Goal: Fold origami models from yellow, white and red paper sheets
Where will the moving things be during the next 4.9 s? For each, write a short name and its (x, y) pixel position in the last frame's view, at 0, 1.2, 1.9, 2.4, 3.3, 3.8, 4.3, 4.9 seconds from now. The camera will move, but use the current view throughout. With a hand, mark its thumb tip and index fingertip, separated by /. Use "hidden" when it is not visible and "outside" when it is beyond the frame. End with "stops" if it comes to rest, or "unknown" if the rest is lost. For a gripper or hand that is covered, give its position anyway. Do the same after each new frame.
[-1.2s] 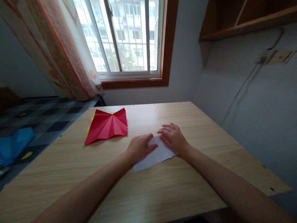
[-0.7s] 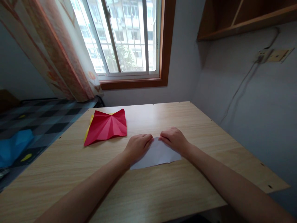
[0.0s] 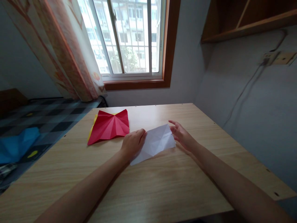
white origami paper: (154, 143) (158, 138) (158, 143) (157, 135) (157, 146) (156, 145) (158, 140) (155, 137)
left hand: (145, 133)/(144, 138) (147, 132)/(142, 140) (151, 139)/(147, 139) (153, 136)/(152, 135) (148, 132)/(151, 134) (154, 136)/(151, 137) (158, 142)/(155, 135) (155, 138)/(153, 133)
right hand: (170, 126)/(168, 122) (172, 128)/(172, 128) (171, 126)/(170, 128) (168, 129)/(163, 128) (167, 138)/(161, 137) (163, 135)/(161, 128) (162, 136)/(162, 132) (159, 140)/(158, 135)

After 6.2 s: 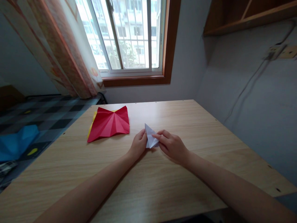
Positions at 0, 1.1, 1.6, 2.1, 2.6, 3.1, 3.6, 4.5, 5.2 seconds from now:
white origami paper: (151, 138) (154, 138) (151, 141) (153, 146) (159, 136) (159, 132) (160, 133) (159, 132) (152, 133)
left hand: (152, 130)/(152, 135) (152, 131)/(152, 136) (148, 126)/(146, 137) (151, 128)/(149, 137) (158, 141)/(157, 134) (158, 142)/(160, 133) (158, 138)/(162, 136) (161, 139)/(159, 142) (149, 129)/(151, 133)
right hand: (160, 142)/(151, 137) (155, 139)/(158, 144) (154, 143)/(157, 148) (159, 146)/(152, 141) (165, 138)/(161, 139) (164, 132)/(163, 135) (163, 131)/(164, 131) (162, 134)/(163, 125) (165, 139)/(160, 141)

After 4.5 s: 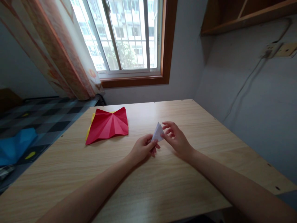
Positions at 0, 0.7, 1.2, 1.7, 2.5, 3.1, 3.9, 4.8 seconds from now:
white origami paper: (158, 133) (151, 134) (154, 133) (157, 134) (159, 132) (156, 134) (158, 135) (162, 139)
left hand: (160, 140)/(158, 142) (148, 130)/(150, 134) (150, 131)/(154, 133) (151, 132)/(153, 136) (159, 145)/(154, 127) (144, 127)/(154, 129) (147, 130)/(147, 134) (150, 134)/(145, 119)
right hand: (161, 135)/(162, 125) (164, 139)/(159, 142) (158, 143)/(157, 138) (165, 130)/(163, 132) (166, 128)/(167, 130) (164, 132)/(164, 133) (167, 138)/(163, 136) (164, 137)/(161, 134)

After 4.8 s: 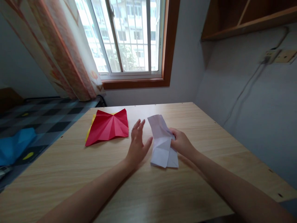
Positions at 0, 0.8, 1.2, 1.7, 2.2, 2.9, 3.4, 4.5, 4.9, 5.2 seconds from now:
white origami paper: (163, 142) (162, 140) (163, 136) (164, 137) (164, 138) (159, 132) (157, 129) (154, 128) (155, 130) (153, 134)
left hand: (151, 137)/(146, 121) (145, 139)/(152, 138) (142, 137)/(145, 137) (142, 140)/(146, 142) (144, 146)/(149, 144) (141, 138)/(142, 138) (142, 136)/(140, 134) (147, 136)/(141, 132) (150, 137)/(139, 121) (151, 140)/(144, 125)
right hand: (165, 140)/(162, 137) (163, 135)/(164, 136) (172, 132)/(171, 133) (176, 135)/(175, 121) (175, 132)/(174, 120) (179, 137)/(172, 130) (172, 132)/(172, 133) (167, 136)/(167, 135) (165, 135)/(169, 125) (162, 137)/(164, 127)

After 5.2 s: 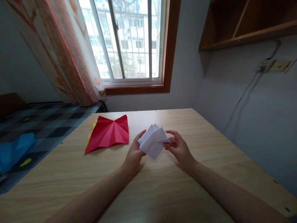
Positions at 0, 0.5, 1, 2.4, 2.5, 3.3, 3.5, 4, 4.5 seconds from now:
white origami paper: (154, 141) (156, 147) (160, 149) (163, 159) (163, 159) (167, 149) (161, 143) (158, 139) (157, 138)
left hand: (152, 148)/(145, 131) (155, 149)/(151, 135) (157, 148)/(155, 138) (158, 146)/(159, 153) (158, 146)/(159, 154) (163, 154)/(159, 167) (159, 148)/(157, 160) (161, 153)/(159, 156) (160, 150)/(155, 159)
right hand: (163, 144)/(165, 133) (161, 147)/(161, 138) (164, 143)/(163, 144) (164, 140)/(167, 148) (164, 140)/(168, 147) (174, 132)/(173, 140) (169, 136)/(166, 138) (165, 141)/(166, 144) (164, 144)/(164, 145)

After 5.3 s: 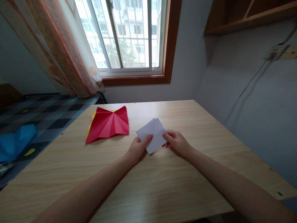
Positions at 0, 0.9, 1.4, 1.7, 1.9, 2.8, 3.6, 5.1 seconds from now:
white origami paper: (152, 135) (157, 141) (159, 137) (158, 132) (157, 131) (157, 130) (157, 131) (154, 131)
left hand: (153, 135)/(154, 134) (155, 136)/(157, 137) (158, 140)/(160, 140) (159, 141)/(159, 143) (158, 141)/(158, 141) (159, 140)/(158, 140) (158, 140)/(158, 140) (153, 134)/(153, 131)
right hand: (162, 134)/(161, 140) (163, 133)/(163, 137) (166, 130)/(167, 136) (167, 132)/(168, 120) (166, 132)/(166, 121) (168, 133)/(166, 120) (169, 133)/(165, 127) (168, 139)/(158, 138)

